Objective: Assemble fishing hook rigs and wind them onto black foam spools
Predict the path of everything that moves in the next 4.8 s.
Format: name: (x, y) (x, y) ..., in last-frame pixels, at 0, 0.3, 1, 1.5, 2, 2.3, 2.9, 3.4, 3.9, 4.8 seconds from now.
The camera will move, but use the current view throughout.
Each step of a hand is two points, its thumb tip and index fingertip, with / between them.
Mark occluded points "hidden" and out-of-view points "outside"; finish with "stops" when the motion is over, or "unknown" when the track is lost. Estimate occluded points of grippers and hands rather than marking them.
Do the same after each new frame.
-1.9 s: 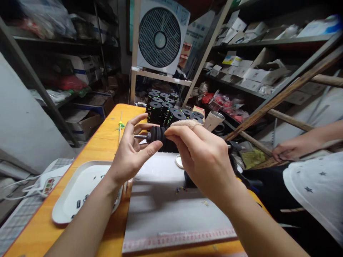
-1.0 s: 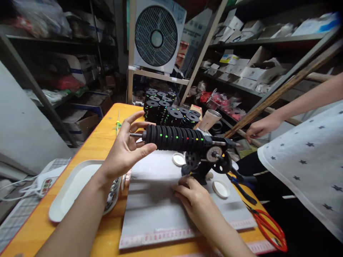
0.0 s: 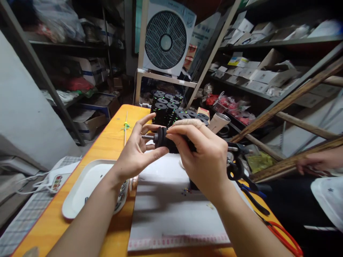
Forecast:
small brown tied bundle: hidden hidden hidden hidden hidden hidden hidden (131, 190) (131, 190) (134, 170)
left hand: (168, 150)/(155, 116) (168, 149)/(155, 116) (168, 149)/(156, 117) (169, 149)/(155, 116) (168, 148)/(156, 116) (168, 150)/(155, 117) (167, 149)/(154, 116) (132, 120)/(146, 107) (100, 117)/(105, 116) (136, 143)/(134, 140)
right hand: (173, 132)/(168, 136) (174, 132)/(167, 138) (179, 149)/(167, 142) (189, 192)/(182, 195) (182, 143)/(174, 146) (168, 129)/(162, 134) (163, 137)/(156, 139) (279, 146)/(242, 156) outside (129, 187)/(129, 176)

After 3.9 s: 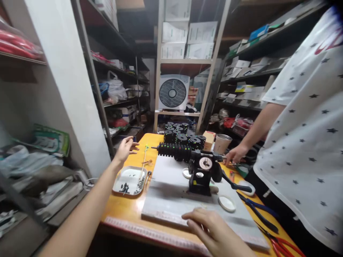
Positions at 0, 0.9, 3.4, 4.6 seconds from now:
thin wooden stick with yellow and green beads: (144, 163) (144, 163) (142, 154) (157, 155)
bundle of hooks with white lines: (150, 175) hidden (113, 156) (121, 165)
small brown tied bundle: (146, 188) (150, 173) hidden (131, 159)
left hand: (134, 139)/(136, 139) (151, 156)/(151, 155) (120, 153)/(121, 151) (131, 146)/(130, 143)
right hand: (189, 219)/(182, 224) (145, 180)/(146, 175) (140, 154)/(142, 154) (159, 158)/(157, 164)

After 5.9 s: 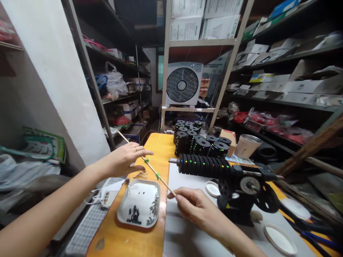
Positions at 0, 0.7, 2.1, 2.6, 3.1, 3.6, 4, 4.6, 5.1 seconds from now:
thin wooden stick with yellow and green beads: (160, 178) (158, 171) (162, 172) (154, 172) (134, 161) (136, 144) (122, 144) (121, 139) (138, 140)
left hand: (145, 167)/(154, 155) (133, 134)/(132, 132) (153, 127)/(149, 129) (145, 169)/(148, 162) (113, 154)/(116, 157) (109, 135)/(110, 136) (103, 137)/(104, 138) (98, 129)/(100, 132) (121, 136)/(122, 138)
right hand: (174, 195)/(167, 203) (191, 207)/(181, 216) (192, 198)/(187, 210) (186, 194)/(181, 208) (214, 190)/(200, 179) (213, 169)/(202, 159) (210, 184)/(201, 175) (168, 162)/(160, 152) (196, 183)/(179, 168)

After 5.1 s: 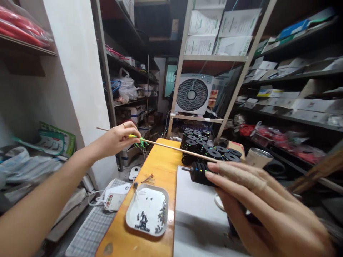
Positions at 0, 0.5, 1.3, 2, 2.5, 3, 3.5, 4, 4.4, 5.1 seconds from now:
thin wooden stick with yellow and green beads: (160, 145) (194, 160) (200, 163) (201, 164) (201, 165) stops
left hand: (140, 139)/(140, 141) (173, 150)/(175, 145) (176, 153)/(180, 149) (178, 154)/(182, 150) (179, 155)/(183, 151) (184, 158)/(190, 151) (181, 156)/(186, 153) stops
right hand: (222, 192)/(206, 176) (191, 157)/(180, 149) (205, 166)/(193, 161) (205, 168)/(195, 166) (207, 173)/(192, 161) (208, 170)/(196, 159) (212, 169)/(200, 167) (211, 169)/(201, 168) stops

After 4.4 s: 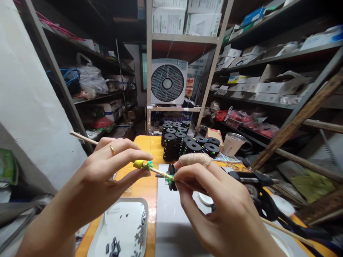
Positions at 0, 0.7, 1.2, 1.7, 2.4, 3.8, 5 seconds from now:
right hand: (188, 182)/(175, 186) (187, 182)/(174, 184) (188, 186)/(165, 178) (184, 196)/(154, 170) (174, 194)/(151, 171) (174, 194)/(154, 173) (186, 185)/(165, 172)

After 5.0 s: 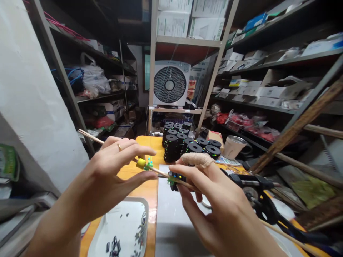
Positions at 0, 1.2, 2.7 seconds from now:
thin wooden stick with yellow and green beads: (177, 181) (176, 186) (139, 197)
left hand: (153, 172)/(155, 157) (150, 170)/(156, 164) (115, 184)/(116, 177)
right hand: (190, 185)/(169, 172) (171, 189)/(165, 185) (127, 198)/(127, 189)

